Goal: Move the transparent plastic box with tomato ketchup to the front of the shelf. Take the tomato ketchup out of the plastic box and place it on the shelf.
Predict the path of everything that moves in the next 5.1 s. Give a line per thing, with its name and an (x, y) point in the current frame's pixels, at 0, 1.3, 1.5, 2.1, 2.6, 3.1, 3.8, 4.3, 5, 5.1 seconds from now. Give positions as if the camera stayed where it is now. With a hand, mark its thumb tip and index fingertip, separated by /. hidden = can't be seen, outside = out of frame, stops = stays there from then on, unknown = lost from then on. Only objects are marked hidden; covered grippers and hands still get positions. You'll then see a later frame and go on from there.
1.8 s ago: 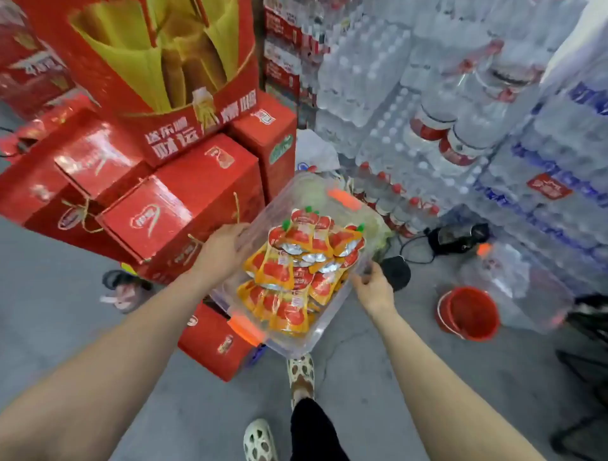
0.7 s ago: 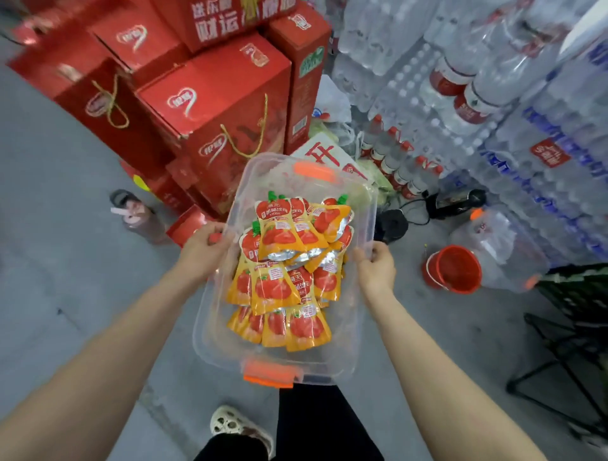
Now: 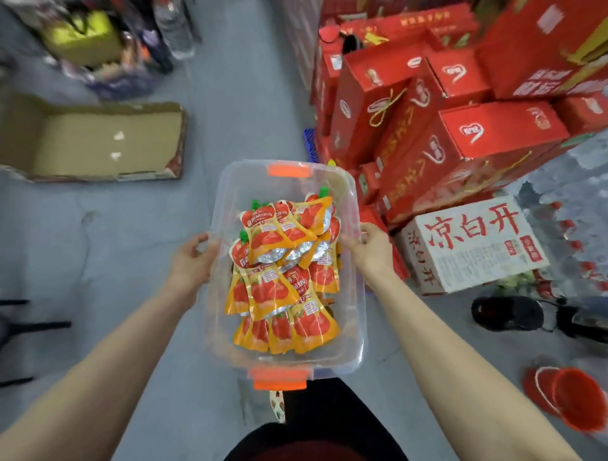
transparent plastic box with orange latches: (287, 271) outside outside outside outside outside outside stops
ketchup pouch with green cap: (313, 214) outside outside outside outside outside outside outside outside outside
ketchup pouch with green cap: (264, 234) outside outside outside outside outside outside outside outside outside
left hand: (219, 238)/(217, 236) outside outside outside outside outside outside outside outside outside
right hand: (343, 234)/(349, 230) outside outside outside outside outside outside outside outside outside

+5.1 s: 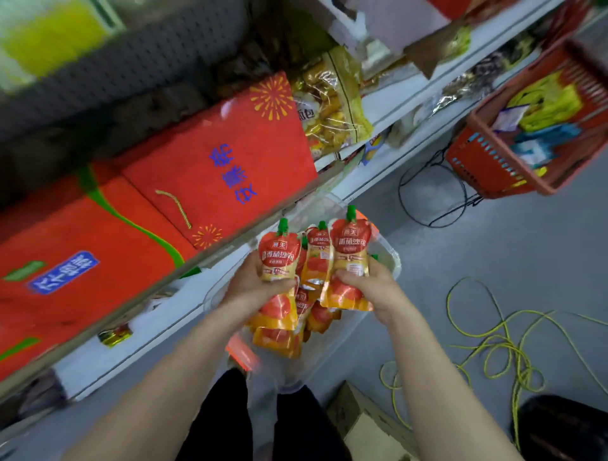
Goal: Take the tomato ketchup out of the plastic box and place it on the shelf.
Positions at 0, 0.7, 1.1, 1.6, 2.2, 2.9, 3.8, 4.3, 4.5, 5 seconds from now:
ketchup pouch with green cap: (349, 263) outside hidden hidden hidden hidden hidden hidden hidden hidden
ketchup pouch with green cap: (276, 278) outside hidden hidden hidden hidden hidden hidden hidden hidden
left hand: (296, 282)/(273, 252) outside unknown
right hand: (335, 277)/(341, 264) outside unknown

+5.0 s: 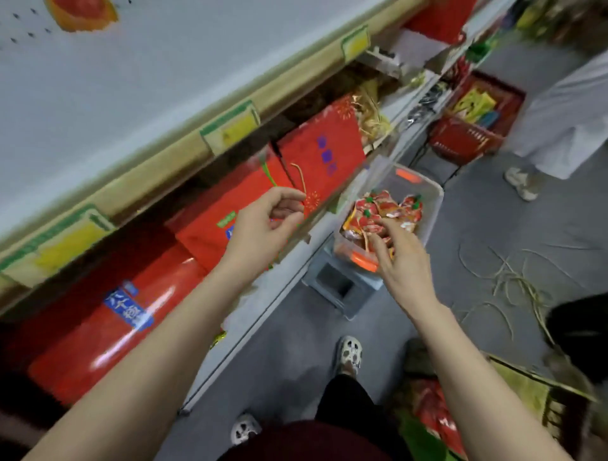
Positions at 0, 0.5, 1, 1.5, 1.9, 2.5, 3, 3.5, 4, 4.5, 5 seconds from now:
ketchup pouch with green cap: hidden (399, 193) (386, 194) (396, 199) (412, 191) (368, 198) (235, 250) outside outside outside outside
ketchup pouch with green cap: hidden (390, 217) (374, 231) (374, 235) (389, 221) (335, 246) (169, 338) outside outside outside outside
left hand: (296, 219)/(305, 202) (373, 219)/(375, 209) (382, 235)/(358, 216) (384, 235)/(361, 231) (387, 216)/(377, 213) (330, 244)/(316, 239) (162, 329)/(140, 319) outside outside outside outside
right hand: (374, 236)/(375, 222) (417, 226)/(414, 218) (385, 195)/(390, 195) (390, 209)/(390, 207) (403, 193)/(399, 194) (360, 200)/(351, 200) (226, 242)/(210, 234) outside outside outside outside

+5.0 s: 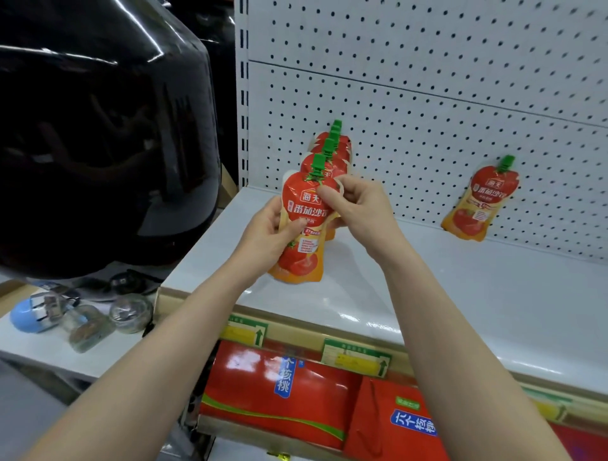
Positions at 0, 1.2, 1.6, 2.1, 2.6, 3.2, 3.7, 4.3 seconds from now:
ketchup pouch with green cap: (305, 226) (318, 209) stops
left hand: (308, 218)/(304, 201) (298, 243)/(290, 223) (329, 345)/(339, 329) outside outside outside outside outside
right hand: (321, 189)/(320, 198) (348, 193)/(346, 190) (419, 359)/(422, 340) outside outside outside outside outside

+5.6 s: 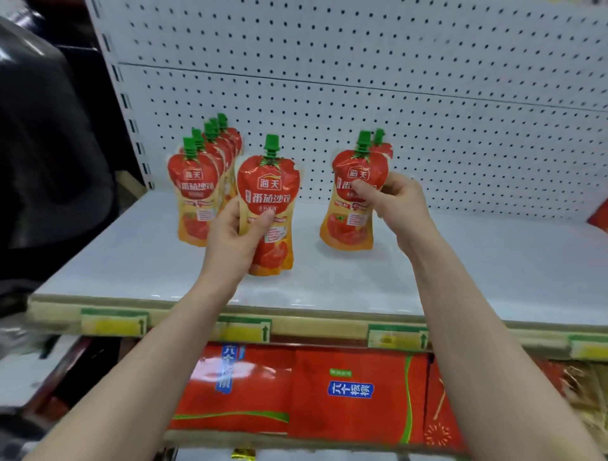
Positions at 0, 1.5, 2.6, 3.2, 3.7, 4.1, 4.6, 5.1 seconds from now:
ketchup pouch with green cap: (353, 198) (262, 151) hidden hidden hidden hidden hidden hidden
ketchup pouch with green cap: (267, 214) (250, 204) (261, 166) stops
left hand: (271, 210)/(270, 200) (255, 207)/(250, 197) (275, 217)/(261, 193) (274, 217)/(259, 194) (301, 206)/(308, 193) (417, 269)/(431, 253) outside/(551, 458) outside
right hand: (356, 185)/(357, 183) (279, 125)/(284, 132) (273, 144)/(268, 144) (273, 148)/(270, 146) (349, 193)/(345, 185) (488, 293)/(486, 275) outside outside

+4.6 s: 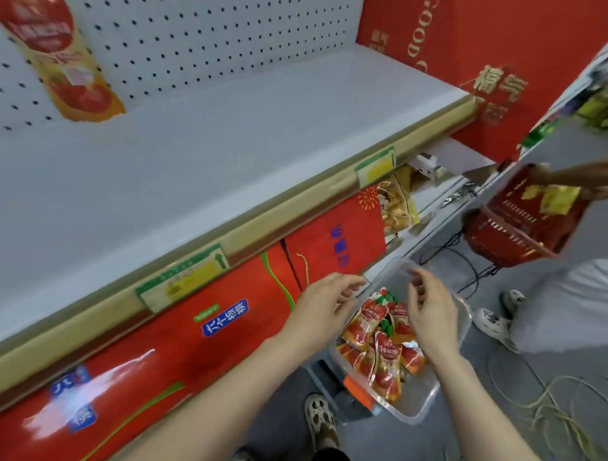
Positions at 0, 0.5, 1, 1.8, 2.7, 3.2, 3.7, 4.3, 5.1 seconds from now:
ketchup pouch with green cap: (401, 323) (401, 323) (399, 321) (418, 304) (311, 267) outside outside outside outside
ketchup pouch with green cap: (365, 323) (365, 323) (367, 324) (377, 328) (191, 312) outside outside outside outside
left hand: (355, 298)/(368, 280) (384, 320)/(377, 298) (376, 332)/(365, 307) (388, 316)/(378, 309) (193, 349)/(172, 317) outside outside outside outside
right hand: (411, 286)/(409, 270) (417, 328)/(422, 311) (393, 315)/(414, 303) (418, 293)/(417, 296) (301, 242)/(298, 241) outside outside outside outside

